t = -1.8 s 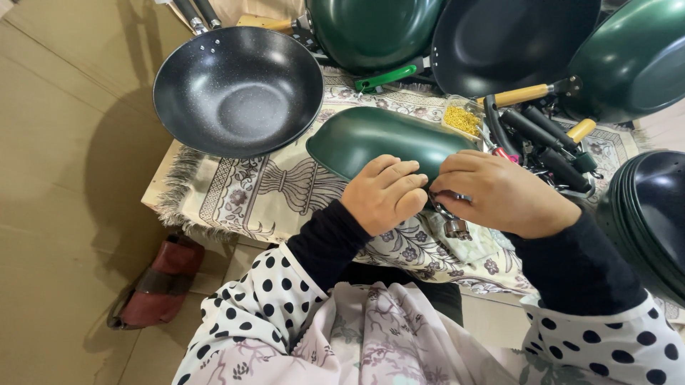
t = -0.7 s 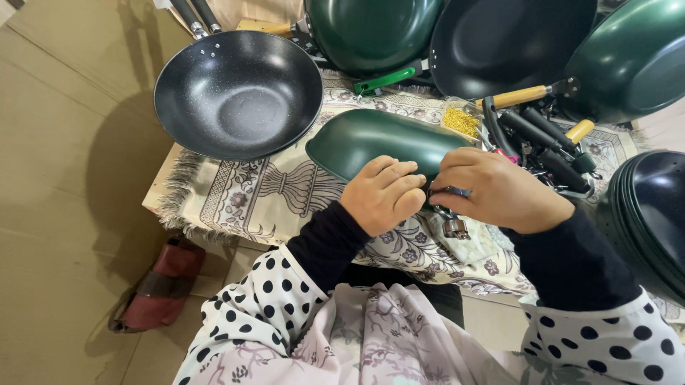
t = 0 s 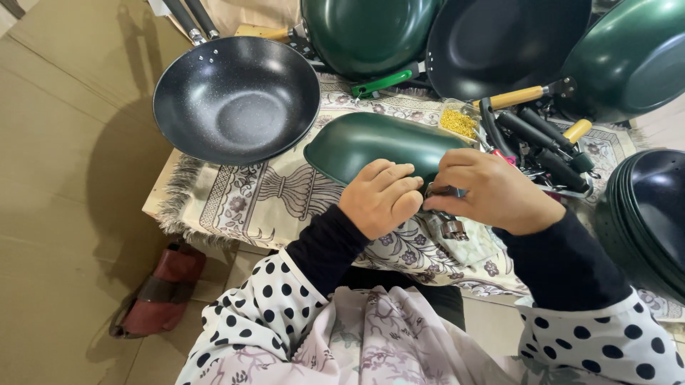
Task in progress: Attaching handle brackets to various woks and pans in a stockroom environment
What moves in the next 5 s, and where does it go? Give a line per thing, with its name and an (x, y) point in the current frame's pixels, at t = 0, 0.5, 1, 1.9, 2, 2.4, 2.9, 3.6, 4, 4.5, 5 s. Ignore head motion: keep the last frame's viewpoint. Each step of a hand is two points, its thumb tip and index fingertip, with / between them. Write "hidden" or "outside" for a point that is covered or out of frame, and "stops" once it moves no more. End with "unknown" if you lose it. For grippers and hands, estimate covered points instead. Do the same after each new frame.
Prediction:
dark green wok: (385, 150) (384, 150) (385, 151) (386, 151) (386, 152) (386, 152) (388, 154) (391, 158) stops
chrome handle bracket: (446, 221) (440, 211) (441, 217) (441, 220) (440, 220) (440, 221) (440, 224) (431, 222) (432, 224) (431, 228) (436, 232)
left hand: (421, 195)/(415, 198) (419, 196)/(408, 195) (419, 199)/(406, 198) (418, 200)/(406, 200) (419, 201)/(406, 200) (418, 202)/(406, 199) (415, 208)/(406, 202) (404, 204)/(415, 201) (408, 208)/(415, 206) (406, 210)/(417, 205) (412, 209)/(428, 196)
right hand: (428, 200)/(435, 189) (441, 191)/(436, 190) (433, 197)/(427, 192) (427, 200)/(423, 196) (426, 200)/(423, 193) (427, 200)/(424, 197) (423, 200)/(423, 192) (439, 204)/(433, 193) (434, 204)/(433, 199) (429, 204)/(433, 201) (426, 207)/(425, 209)

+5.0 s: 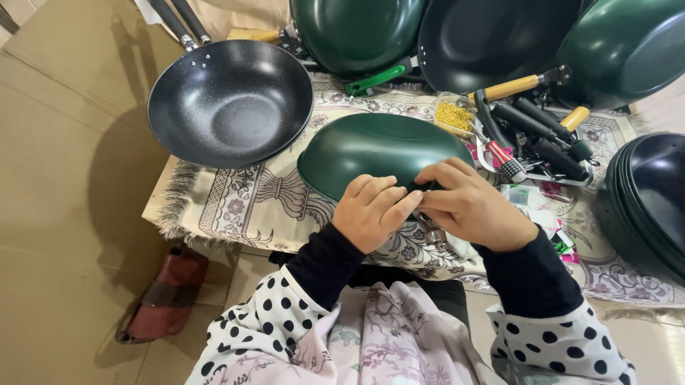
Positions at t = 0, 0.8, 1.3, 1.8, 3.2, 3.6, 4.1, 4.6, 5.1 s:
dark green wok: (383, 158) (388, 158) (397, 168) (404, 172) (420, 172) (406, 171) stops
chrome handle bracket: (430, 228) (430, 226) (427, 240) (430, 246) (440, 219) (431, 224) (427, 229) (426, 234) (429, 235)
left hand: (405, 206)/(420, 192) (408, 200)/(422, 189) (409, 217)/(432, 214) (421, 224)/(432, 219) (420, 209)/(448, 199) (405, 214)/(436, 202) (404, 215)/(431, 205) (404, 219)/(430, 210) (408, 220)/(431, 211)
right hand: (419, 203)/(418, 205) (428, 200)/(425, 191) (558, 223)/(558, 221) (546, 221)/(544, 216) (475, 231)/(477, 229) (422, 208)/(431, 190) (419, 212)/(425, 199) (424, 216)/(429, 207) (433, 226)/(435, 223)

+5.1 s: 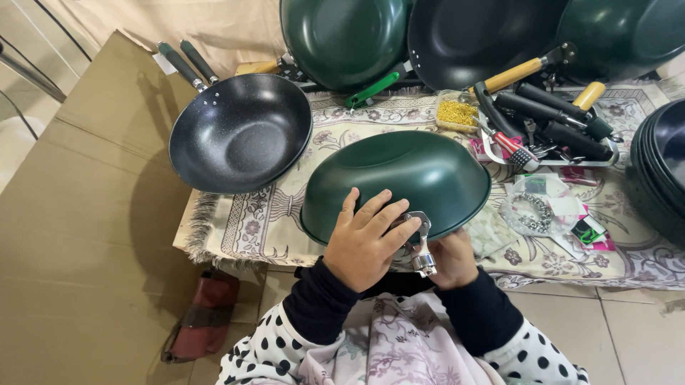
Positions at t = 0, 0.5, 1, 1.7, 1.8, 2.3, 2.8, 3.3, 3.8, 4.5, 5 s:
dark green wok: (395, 185) (396, 188) (391, 183) (391, 177) (391, 178) (395, 178) (391, 173) (390, 175) (379, 182) (365, 179) (357, 175)
chrome handle bracket: (420, 245) (421, 249) (405, 240) (403, 226) (402, 229) (396, 232) (395, 228) (398, 232) (396, 234) (402, 232) (403, 235)
left hand: (397, 232)/(419, 221) (404, 236)/(422, 224) (399, 228)/(405, 213) (398, 212)/(403, 202) (396, 216)/(402, 204) (387, 222)/(400, 205) (386, 219)/(399, 204) (391, 219)/(399, 206) (394, 219)/(397, 209) (402, 216)/(396, 212) (404, 211)/(397, 211)
right hand: (435, 233)/(437, 230) (438, 230)/(434, 229) (436, 231)/(433, 238) (450, 235)/(431, 190) (447, 236)/(430, 192) (456, 238)/(445, 222) (528, 222)/(525, 221) (527, 221)/(519, 222) (520, 219)/(525, 216) (438, 219)/(431, 211) (418, 216)/(419, 209)

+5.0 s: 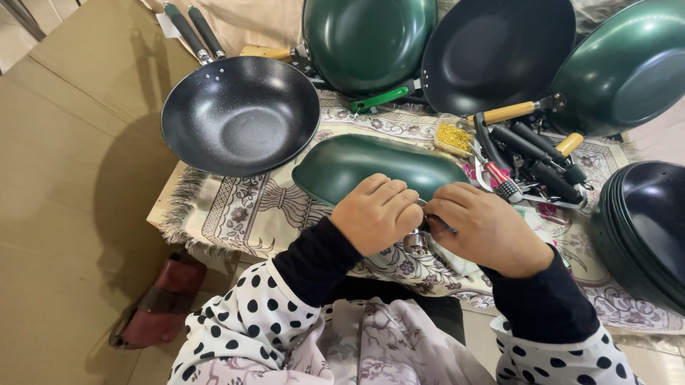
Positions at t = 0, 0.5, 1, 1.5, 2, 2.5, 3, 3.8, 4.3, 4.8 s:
right hand: (428, 218)/(431, 211) (429, 220)/(432, 212) (435, 226)/(435, 209) (432, 220)/(431, 213) (437, 219)/(432, 215) (445, 214)/(432, 212) (436, 222)/(435, 212) stops

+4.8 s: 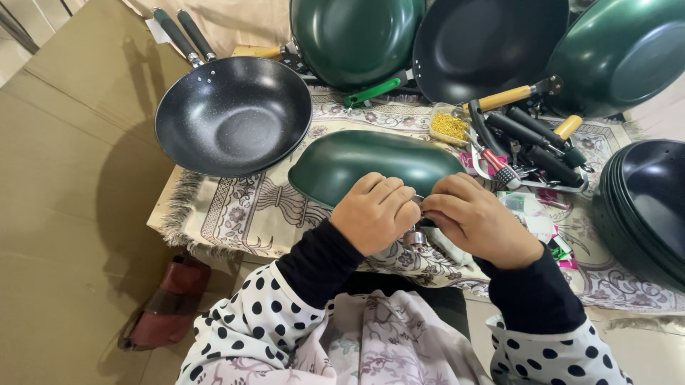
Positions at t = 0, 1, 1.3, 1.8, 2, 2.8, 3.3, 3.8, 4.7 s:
dark green wok: (377, 168) (379, 172) (381, 174) (386, 179) (388, 184) (392, 190) stops
chrome handle bracket: (415, 230) (415, 239) (417, 241) (423, 251) (424, 258) (427, 269) (423, 272) (423, 275) (420, 278)
left hand: (414, 210)/(409, 207) (417, 215)/(411, 213) (420, 216)/(414, 214) (422, 223)/(420, 225) (427, 226)/(427, 226) (422, 237)/(431, 233) (420, 237)/(431, 233) (418, 239)/(435, 232) (420, 242)/(437, 233)
right hand: (427, 210)/(423, 206) (431, 216)/(427, 215) (433, 221)/(433, 220) (431, 229)/(432, 224) (435, 237)/(434, 228) (440, 244)/(437, 241) (432, 248)/(435, 242) (436, 247)/(437, 241) (429, 250)/(432, 246)

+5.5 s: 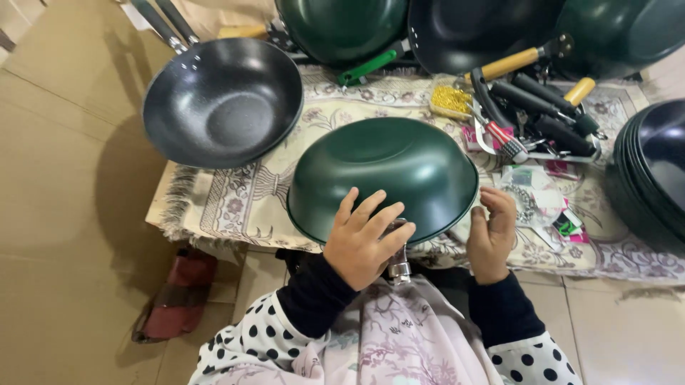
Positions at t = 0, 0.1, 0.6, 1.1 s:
dark green wok: (382, 180) (378, 176) (365, 169) (358, 150)
chrome handle bracket: (398, 257) (384, 253) (320, 250) (236, 212)
left hand: (405, 237)/(411, 227) (388, 233)/(399, 219) (330, 232)/(341, 219) (269, 191)/(250, 177)
right hand: (478, 208)/(484, 195) (472, 193)/(482, 174) (434, 141)/(447, 120) (438, 120)/(441, 111)

